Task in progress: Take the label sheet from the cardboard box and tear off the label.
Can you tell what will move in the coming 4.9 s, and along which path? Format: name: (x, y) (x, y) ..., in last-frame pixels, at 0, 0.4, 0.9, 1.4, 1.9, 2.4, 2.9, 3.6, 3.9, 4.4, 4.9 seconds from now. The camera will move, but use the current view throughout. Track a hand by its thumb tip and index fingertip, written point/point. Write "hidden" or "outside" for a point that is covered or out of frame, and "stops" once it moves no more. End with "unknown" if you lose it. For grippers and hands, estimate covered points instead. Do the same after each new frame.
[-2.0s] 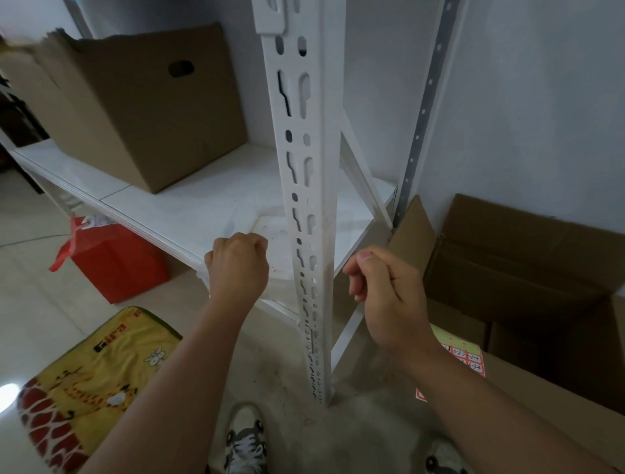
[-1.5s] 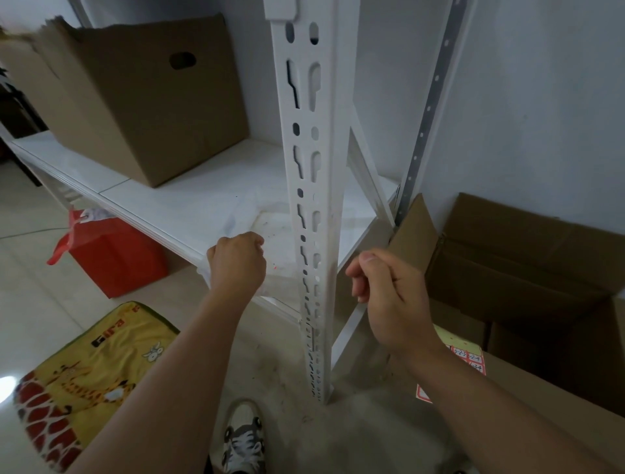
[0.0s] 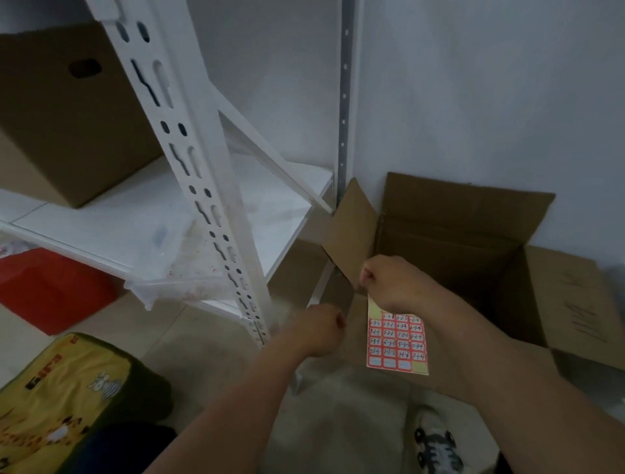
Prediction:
yellow sheet of red-bordered labels: (395, 337) (395, 337) (406, 331) (409, 324) (394, 282) (371, 281) (369, 276) (398, 292) (401, 288) (400, 269) (402, 271)
small red-bordered label: hidden (392, 316) (392, 316) (395, 308) (372, 262) (364, 248) hidden hidden hidden hidden (390, 240)
left hand: (341, 326)/(341, 329) (365, 337)/(353, 342) (389, 322)/(390, 324) (382, 311)/(387, 311) (367, 275)/(365, 262) (355, 256)/(362, 255) (356, 250)/(366, 254) (375, 253)/(380, 256) (379, 250)/(380, 253) (379, 247)/(379, 249) (372, 255)/(380, 248)
right hand: (365, 282)/(362, 290) (387, 278)/(386, 283) (399, 279)/(408, 288) (411, 266)/(410, 271) (388, 249)/(384, 230) (359, 256)/(351, 241) (367, 251)/(363, 251) (382, 252)/(377, 256) (387, 248)/(383, 255) (382, 242)/(385, 238) (392, 237)/(392, 240)

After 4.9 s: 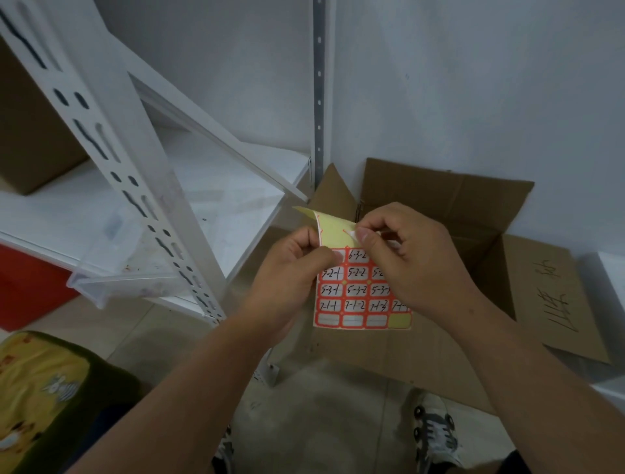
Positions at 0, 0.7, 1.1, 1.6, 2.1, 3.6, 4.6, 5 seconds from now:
yellow sheet of red-bordered labels: (355, 274) (342, 267) (338, 263) (337, 265) (330, 249) (326, 286) (314, 265) (304, 249)
small red-bordered label: (353, 235) (344, 236) (342, 235) (342, 231) (342, 225) (332, 246) (330, 241) (319, 244)
left hand: (335, 250)/(344, 243) (325, 233)/(336, 229) (319, 229)/(336, 233) (317, 229)/(331, 231) (314, 230)/(333, 228) (315, 234)/(323, 229) (314, 230)/(311, 219) (314, 235)/(315, 217)
right hand: (356, 230)/(356, 234) (343, 237)/(347, 227) (342, 234)/(344, 227) (350, 221)/(348, 225) (355, 219)/(353, 216) (335, 232)/(337, 230) (328, 245)/(340, 225) (319, 247)/(334, 224)

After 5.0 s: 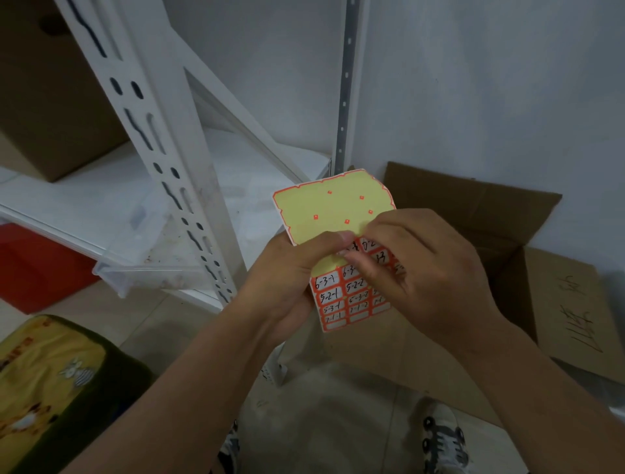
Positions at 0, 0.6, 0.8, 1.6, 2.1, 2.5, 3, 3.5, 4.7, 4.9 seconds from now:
yellow sheet of red-bordered labels: (340, 250) (339, 242) (337, 225) (340, 230) (379, 303) (389, 313) (384, 328) (379, 334) stops
small red-bordered label: (352, 246) (351, 240) (353, 234) (370, 225) (435, 208) (441, 213) (438, 218) (447, 203) (364, 234) (364, 234)
left hand: (348, 237)/(345, 218) (335, 224)/(341, 213) (330, 217)/(342, 212) (328, 226)/(340, 220) (364, 285)/(360, 275) (369, 292)/(366, 282) (369, 297)/(370, 303) (397, 226)/(411, 243) (371, 234)/(370, 246) (370, 235)/(367, 244)
right hand: (353, 248)/(367, 227) (365, 239)/(364, 224) (362, 234)/(370, 216) (382, 219)/(378, 225) (445, 211)/(442, 207) (452, 216)/(443, 213) (448, 220)/(438, 219) (457, 197)/(453, 206) (387, 234)/(372, 240) (386, 236)/(374, 242)

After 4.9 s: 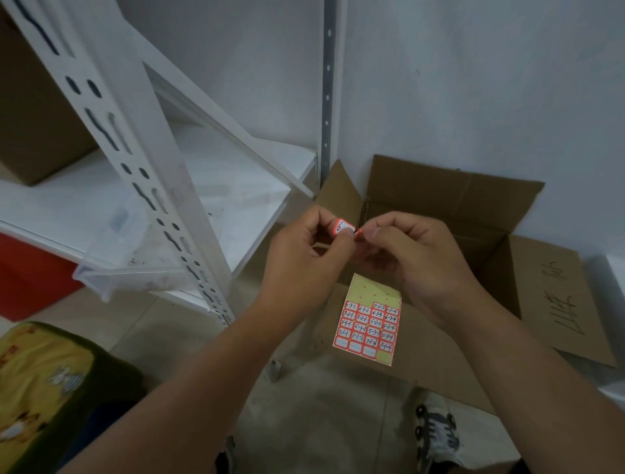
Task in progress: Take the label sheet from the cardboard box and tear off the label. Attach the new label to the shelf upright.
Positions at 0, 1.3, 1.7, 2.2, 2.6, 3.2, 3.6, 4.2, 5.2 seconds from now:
small red-bordered label: (343, 229) (323, 209) (297, 202) (298, 201) (290, 201) (273, 198) (256, 191) (216, 187) (188, 186)
left hand: (349, 229)/(346, 239) (311, 214)/(322, 216) (285, 211)/(298, 215) (278, 213)/(299, 214) (281, 210)/(294, 215) (265, 205)/(276, 212) (242, 201)/(253, 194) (186, 187)/(117, 166) (171, 196)/(174, 212)
right hand: (366, 230)/(353, 237) (335, 202)/(343, 175) (313, 203)/(328, 168) (309, 196)/(326, 162) (301, 203)/(319, 161) (285, 204)/(303, 169) (269, 190)/(294, 159) (226, 185)/(250, 152) (200, 185)/(212, 155)

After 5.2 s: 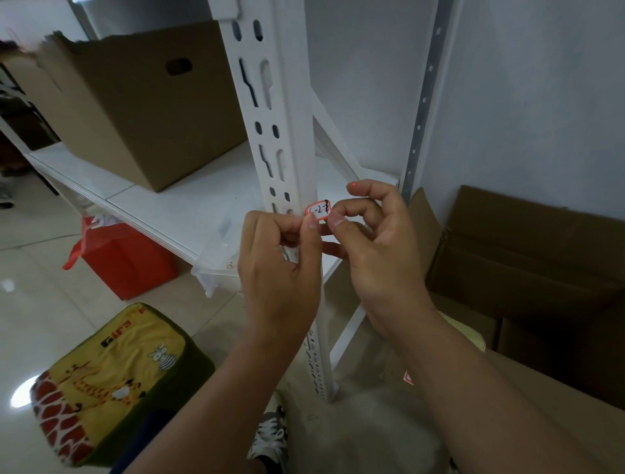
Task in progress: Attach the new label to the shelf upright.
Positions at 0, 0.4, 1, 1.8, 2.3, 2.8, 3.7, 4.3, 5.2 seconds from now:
left hand: (304, 218)/(301, 231) (304, 219)/(300, 233) (303, 219)/(295, 233) (317, 209)/(272, 177) (319, 215)/(276, 182) (322, 210)/(279, 180) (324, 200)/(263, 157) (319, 199)/(264, 161) (326, 192)/(271, 177)
right hand: (328, 210)/(344, 185) (324, 207)/(342, 182) (321, 208)/(339, 184) (323, 205)/(342, 182) (323, 207)/(342, 184) (321, 207)/(341, 189) (336, 214)/(346, 191) (354, 215)/(367, 195) (356, 230)/(368, 207)

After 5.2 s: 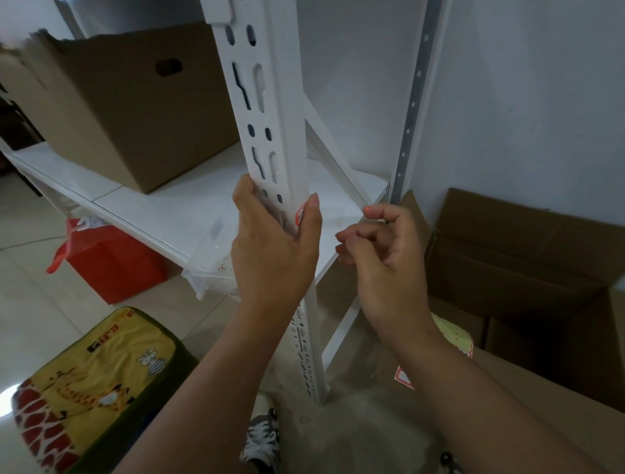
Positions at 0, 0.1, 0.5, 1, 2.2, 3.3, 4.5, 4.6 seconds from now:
left hand: (318, 194)/(263, 179) (322, 195)/(263, 176) (314, 198)/(268, 173) (311, 208)/(267, 172) (261, 207)/(306, 200) (278, 206)/(294, 207) stops
right hand: (348, 231)/(359, 209) (347, 230)/(358, 210) (339, 232)/(350, 212) (335, 233)/(344, 215) (304, 208)/(299, 187) (310, 199)/(295, 196) (305, 210)/(298, 192) (302, 210)/(300, 192)

